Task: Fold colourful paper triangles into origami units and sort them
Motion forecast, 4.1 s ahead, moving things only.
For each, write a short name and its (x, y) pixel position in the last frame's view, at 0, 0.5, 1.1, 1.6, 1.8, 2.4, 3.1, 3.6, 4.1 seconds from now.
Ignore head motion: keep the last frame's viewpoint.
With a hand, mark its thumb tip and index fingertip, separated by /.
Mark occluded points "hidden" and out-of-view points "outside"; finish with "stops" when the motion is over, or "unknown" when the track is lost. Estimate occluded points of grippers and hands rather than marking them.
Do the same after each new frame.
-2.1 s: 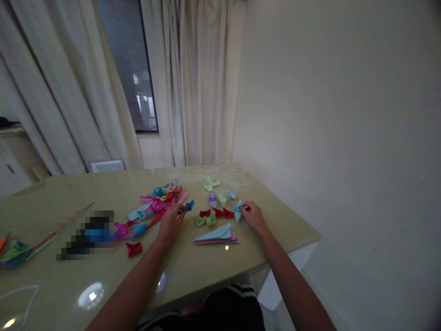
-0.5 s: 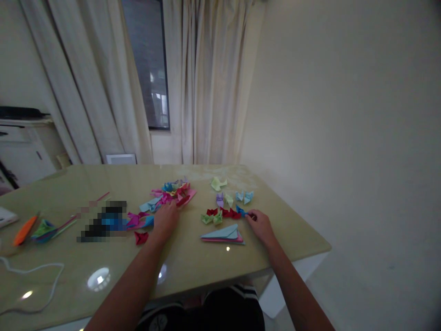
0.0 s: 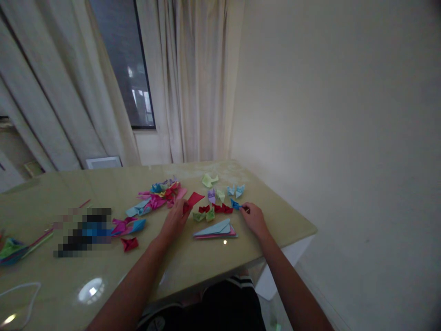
red paper triangle: (194, 200) (196, 192) (229, 224) (230, 232) (216, 234) stops
pink paper triangle: (181, 194) (181, 194) (181, 194) (181, 194) (181, 194) (182, 195) (178, 198) (187, 202) (221, 224)
left hand: (190, 207)/(188, 206) (187, 201)/(186, 196) (213, 222)/(215, 226) (208, 229)/(209, 226) (179, 201)/(180, 199) (176, 206)/(178, 199) (172, 209)/(176, 206) (185, 203)/(195, 210) (217, 231)/(219, 214)

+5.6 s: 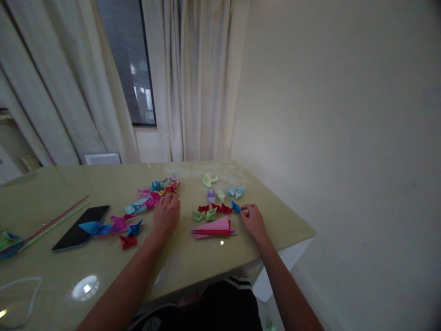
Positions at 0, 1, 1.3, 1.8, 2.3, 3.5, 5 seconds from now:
magenta origami unit: hidden (202, 207) (203, 208) (243, 205) stops
magenta origami unit: (153, 200) (153, 200) (153, 200) (161, 207) (188, 203) (245, 193) (247, 195)
light blue origami unit: (140, 206) (140, 206) (140, 206) (140, 206) (140, 206) (173, 197) (246, 204)
left hand: (180, 203)/(181, 200) (193, 211)/(198, 209) (188, 207)/(192, 201) (161, 202)/(165, 200) (181, 199)/(181, 197) (175, 202)/(174, 194) (171, 195)/(170, 194)
right hand: (242, 212)/(240, 209) (203, 209)/(200, 208) (210, 204)/(208, 206) (243, 201)/(243, 205) (215, 199)/(214, 198) (240, 190)/(240, 188) (250, 203)/(250, 204)

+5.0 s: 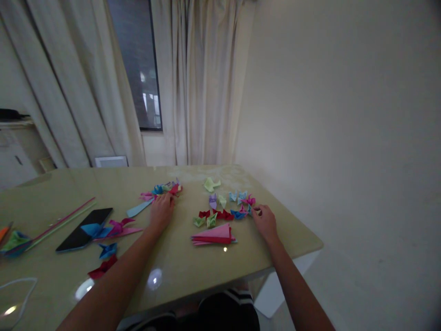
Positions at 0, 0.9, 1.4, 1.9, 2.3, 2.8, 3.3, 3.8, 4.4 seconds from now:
red origami flower unit: (174, 190) (185, 197) (193, 201) (200, 199) (192, 205) (201, 193) (201, 202) stops
pinkish red origami unit: hidden hidden (168, 202) (168, 202) (168, 202) (168, 202) (171, 204) (180, 201) (178, 198)
left hand: (173, 199)/(172, 199) (181, 205)/(183, 201) (193, 206)/(192, 199) (194, 204)/(192, 194) (192, 203)/(193, 204) (168, 204)/(172, 198) (172, 206)/(174, 200) (179, 207)/(183, 199) (180, 199)/(183, 198)
right hand: (253, 210)/(253, 210) (216, 205)/(215, 202) (197, 200)/(197, 201) (198, 199)/(200, 197) (200, 193)/(201, 195) (206, 191)/(204, 191) (207, 197)/(202, 194) (193, 198)/(188, 197) (187, 196)/(184, 191)

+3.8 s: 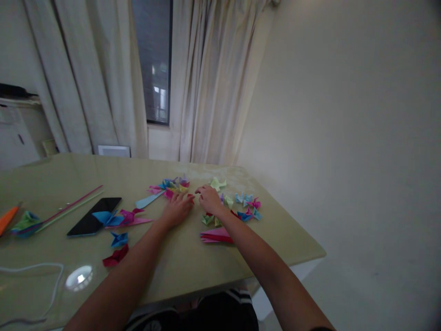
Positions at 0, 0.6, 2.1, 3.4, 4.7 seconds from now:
pinkish red origami unit: (190, 198) (192, 194) (252, 215) hidden (250, 215)
magenta origami flower unit: hidden hidden (170, 193) (234, 197) (269, 204)
magenta origami flower unit: (129, 216) (129, 216) (129, 216) (129, 216) (185, 199)
left hand: (187, 203)/(190, 196) (192, 195)/(192, 194) (176, 199)/(178, 196) (188, 199)/(190, 193) (183, 202)/(182, 198)
right hand: (201, 196)/(195, 194) (197, 193)/(194, 188) (251, 215)/(248, 213) (236, 199)/(239, 194) (265, 203)/(264, 197)

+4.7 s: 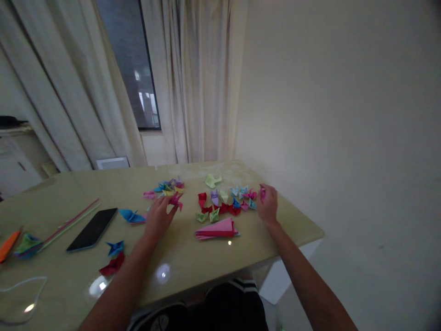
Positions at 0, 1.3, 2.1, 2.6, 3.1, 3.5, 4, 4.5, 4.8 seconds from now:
magenta origami flower unit: (176, 200) (189, 204) stops
large blue origami flower unit: (132, 217) (132, 217) (167, 203) (192, 237) (200, 241) (210, 239) (215, 197) (208, 188) (207, 189)
blue origami unit: (116, 248) (116, 248) (116, 248) (116, 248) (116, 248) (116, 248) (116, 248) (137, 244) (158, 231)
left hand: (176, 204)/(175, 200) (164, 214)/(164, 211) (166, 200)/(163, 195) (182, 233)/(187, 228) (196, 246)/(199, 238) (204, 243)/(205, 228) (163, 233)/(161, 222) (140, 245)/(142, 236) (158, 233)/(164, 229)
right hand: (259, 193)/(258, 187) (193, 199)/(191, 201) (230, 218)/(226, 216) (192, 235)/(186, 226) (199, 240)/(204, 231) (208, 246)/(210, 239) (215, 197)/(213, 198) (207, 187)/(208, 186) (203, 187)/(198, 184)

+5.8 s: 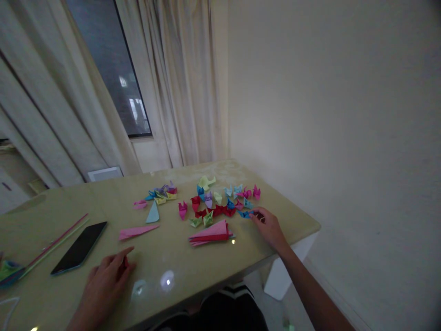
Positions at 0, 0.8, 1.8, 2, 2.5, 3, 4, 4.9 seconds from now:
dark red origami unit: (124, 264) (193, 237) hidden hidden hidden hidden hidden hidden
pink paper triangle: (135, 233) (135, 233) (168, 222) (191, 227) (208, 217) (200, 235) (226, 228) hidden
light blue paper triangle: (153, 214) (153, 214) (153, 214) (153, 214) (153, 214) (152, 212) (154, 220) (191, 234)
left hand: (137, 258)/(137, 248) (193, 238)/(193, 218) (167, 216)/(170, 212) (192, 217)/(194, 215) (204, 219)/(205, 215) (160, 216)/(154, 216) (160, 212)/(157, 217) (192, 229)/(192, 232)
right hand: (249, 214)/(247, 213) (198, 235)/(197, 233) (210, 223)/(209, 215) (202, 215)/(203, 198) (218, 208)/(221, 209) (202, 229)/(199, 226) (202, 239)/(199, 239) (198, 232)/(192, 222)

